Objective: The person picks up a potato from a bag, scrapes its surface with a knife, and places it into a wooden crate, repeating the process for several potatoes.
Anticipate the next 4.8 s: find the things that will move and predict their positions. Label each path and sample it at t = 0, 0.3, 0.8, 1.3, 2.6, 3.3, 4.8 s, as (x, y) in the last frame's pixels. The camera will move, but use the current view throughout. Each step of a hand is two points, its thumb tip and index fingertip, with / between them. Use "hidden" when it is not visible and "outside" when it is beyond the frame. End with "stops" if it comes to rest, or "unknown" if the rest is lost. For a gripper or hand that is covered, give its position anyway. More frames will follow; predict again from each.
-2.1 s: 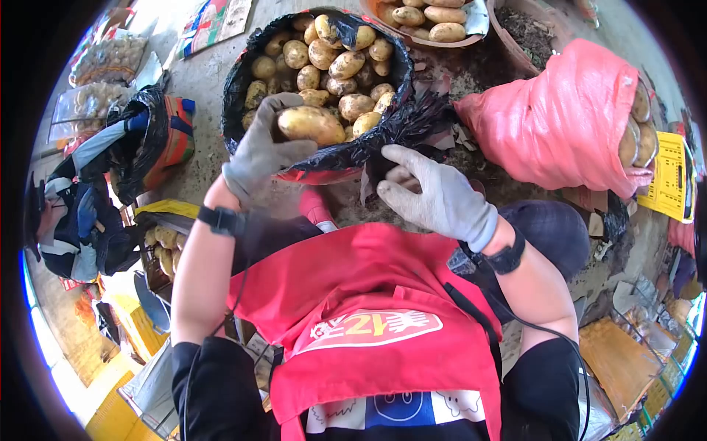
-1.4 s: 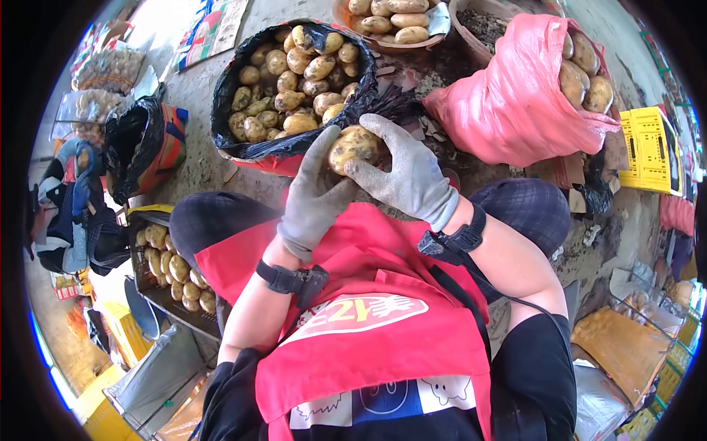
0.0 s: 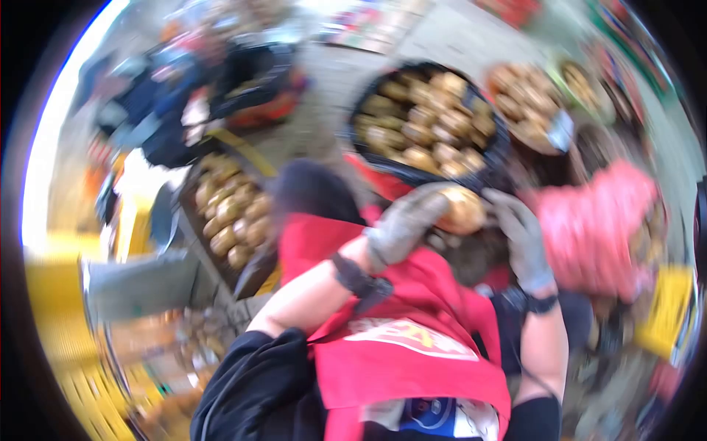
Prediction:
large yellow potato: (460, 209) (173, 224) hidden hidden hidden hidden hidden
large oval potato: (420, 161) (420, 161) (420, 161) (420, 161) (455, 206) (458, 222) hidden
left hand: (439, 196)/(454, 188) (163, 234)/(173, 211) (108, 290)/(109, 277) (360, 105)/(365, 94) (451, 196)/(462, 189) (472, 243)/(475, 200) (256, 95)/(271, 79)
right hand: (501, 211)/(491, 197) (486, 205)/(478, 199) (475, 219)/(476, 207) (489, 219)/(488, 198) (486, 227)/(487, 193) (494, 213)/(495, 207) (486, 223)/(480, 206)

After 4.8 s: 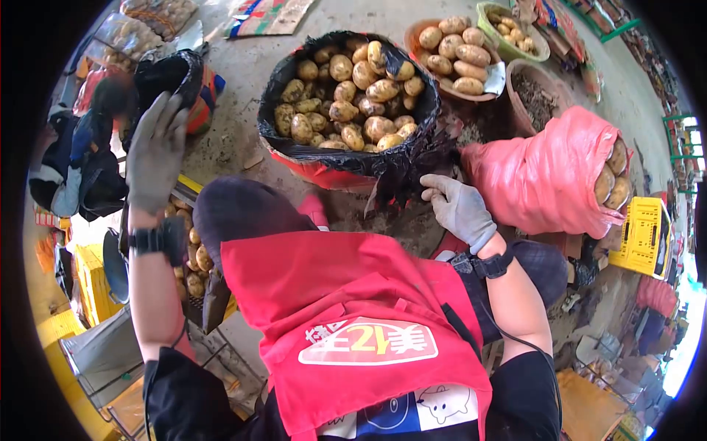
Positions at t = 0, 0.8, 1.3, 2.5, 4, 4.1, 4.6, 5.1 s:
plump yellow potato: (389, 142) (393, 141) (403, 104) (453, 214) (432, 211) (432, 208) (434, 208) (437, 214)
left hand: (156, 122)/(169, 98) (386, 150)/(387, 138) (397, 91)/(410, 105) (443, 232)/(435, 185) (430, 236)/(424, 184) stops
right hand: (436, 198)/(426, 180) (432, 177)/(435, 160) (436, 179)/(445, 170) (479, 202)/(472, 183) (448, 199)/(449, 188) (454, 200)/(451, 189) (457, 202)/(452, 190) (457, 201)/(450, 183)

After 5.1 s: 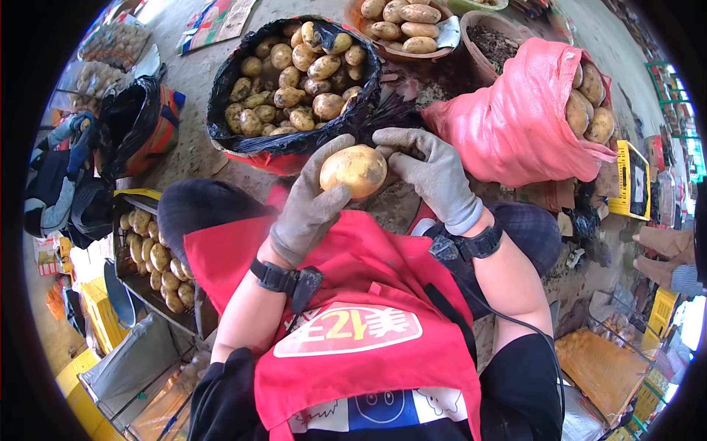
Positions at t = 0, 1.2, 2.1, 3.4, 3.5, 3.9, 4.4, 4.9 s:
plump yellow potato: (353, 172) (336, 161) (309, 161) (273, 144) (283, 145) (299, 140) (301, 154) (300, 117)
left hand: (352, 201)/(349, 140) (352, 188)/(331, 135) (316, 179)/(308, 139) (260, 145)/(276, 131) (259, 139)/(282, 127) (274, 133)/(303, 130) (275, 144)/(304, 141) (269, 97)/(309, 88)
right hand: (387, 155)/(377, 138) (374, 129)/(382, 108) (356, 130)/(352, 114) (385, 182)/(392, 187) (381, 178)/(386, 173) (371, 182)/(375, 180) (390, 182)/(387, 171) (391, 131)/(379, 116)

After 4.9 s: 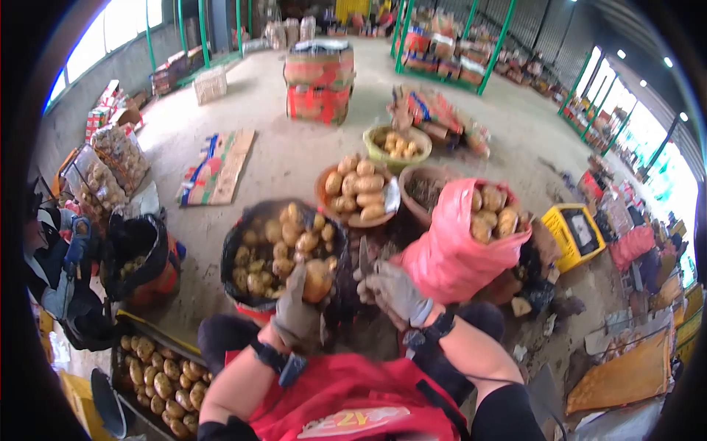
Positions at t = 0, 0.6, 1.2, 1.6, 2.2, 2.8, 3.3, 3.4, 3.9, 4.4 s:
plump yellow potato: (316, 280) (337, 277) (337, 275) (289, 261) hidden hidden hidden hidden hidden hidden
smooth oblong potato: (292, 233) (292, 233) (292, 233) (292, 233) (292, 233) (292, 233) (306, 240) (310, 242) (330, 253) (337, 282)
knife with dirty handle: (365, 265) (353, 267) (360, 254) (349, 270) (353, 305) (363, 261) (372, 240) (372, 240) (370, 258) (367, 280)
left hand: (299, 267)/(318, 263) (332, 280)/(339, 264) (331, 276)/(342, 263) (283, 255)/(287, 243) (190, 388)/(190, 380) (256, 230)/(259, 231) (323, 227)/(316, 211) (324, 227)/(315, 212) (338, 259)/(343, 236) (341, 293)/(332, 262)
right hand: (368, 283)/(360, 276) (355, 277)/(358, 284) (363, 269)/(361, 277) (351, 276)/(354, 280) (340, 303)/(341, 302) (358, 247)/(350, 254) (367, 240)/(362, 246) (368, 241)/(362, 248) (364, 251)/(358, 260) (350, 284)/(349, 276)

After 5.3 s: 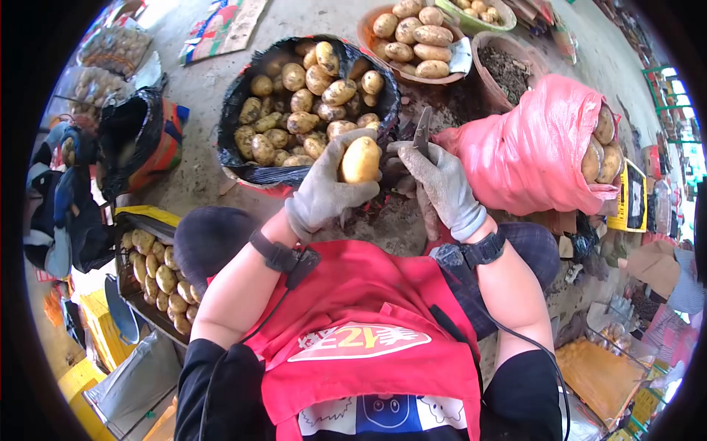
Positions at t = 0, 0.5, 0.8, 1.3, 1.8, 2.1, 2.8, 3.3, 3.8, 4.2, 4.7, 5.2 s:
smooth oblong potato: (361, 161) (151, 272) hidden hidden hidden hidden hidden hidden hidden hidden hidden hidden
long yellow potato: (327, 57) (327, 57) (327, 57) (324, 56) (327, 67) (354, 77) (392, 160) (386, 165) (390, 170) (394, 175) (405, 180) (379, 160)
knife with dirty handle: (422, 154) (434, 186) (440, 188) (442, 144) (446, 144) (441, 144) (412, 186) (425, 167) (436, 168) (444, 170) (455, 172) (445, 178)
left hand: (375, 190)/(372, 136) (153, 261)/(149, 255) (146, 208)/(152, 194) (331, 53)/(316, 51) (332, 56)/(329, 58) (335, 60)/(356, 74) (392, 182)/(392, 131) (393, 185)/(391, 140) (399, 189)/(394, 149) (401, 203)/(395, 153) (414, 217)/(425, 170) (358, 129)/(399, 148)
right hand: (404, 151)/(397, 154) (427, 154)/(408, 166) (438, 155)/(412, 168) (429, 150)/(416, 151) (434, 150)/(424, 151) (443, 151)/(424, 154) (419, 197)/(423, 206) (426, 178)/(424, 192) (438, 166)/(429, 184) (414, 187)/(407, 204) (462, 149)/(438, 173) (448, 156)/(424, 169)

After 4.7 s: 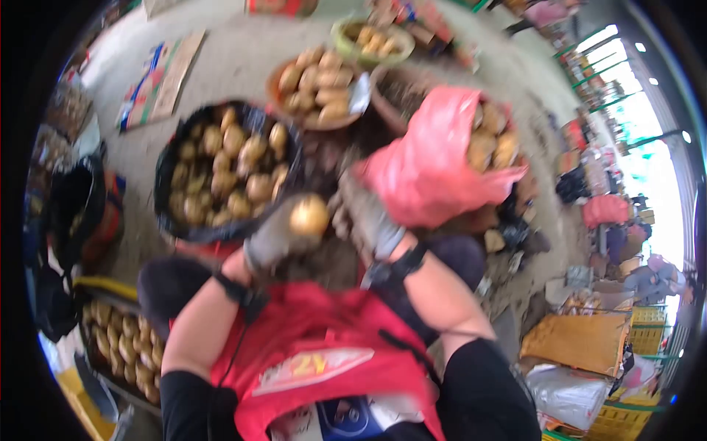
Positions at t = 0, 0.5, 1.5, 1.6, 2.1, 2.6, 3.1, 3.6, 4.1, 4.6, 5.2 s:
long yellow potato: (308, 216) (281, 206) hidden hidden hidden hidden hidden hidden hidden hidden hidden
potato with dark dirt patch: (278, 136) (278, 136) (278, 136) (278, 136) (278, 136) (278, 136) (278, 136) (282, 133) (283, 207) (290, 203) (280, 201)
knife with dirty handle: (347, 198) (340, 206) hidden hidden (326, 210) (345, 213) (350, 159) (347, 154) (308, 184) (306, 186) (296, 196)
left hand: (319, 244)/(322, 203) (261, 181)/(297, 190) unknown
right hand: (347, 178)/(334, 203) (337, 187)/(321, 202) (317, 206)/(315, 221) (316, 205)/(315, 220) (320, 203)/(321, 218) (333, 194)/(326, 197) (347, 166)/(342, 163) (344, 168)/(338, 165) (318, 198)/(317, 207) (315, 203)/(320, 210) (306, 211)/(318, 213)

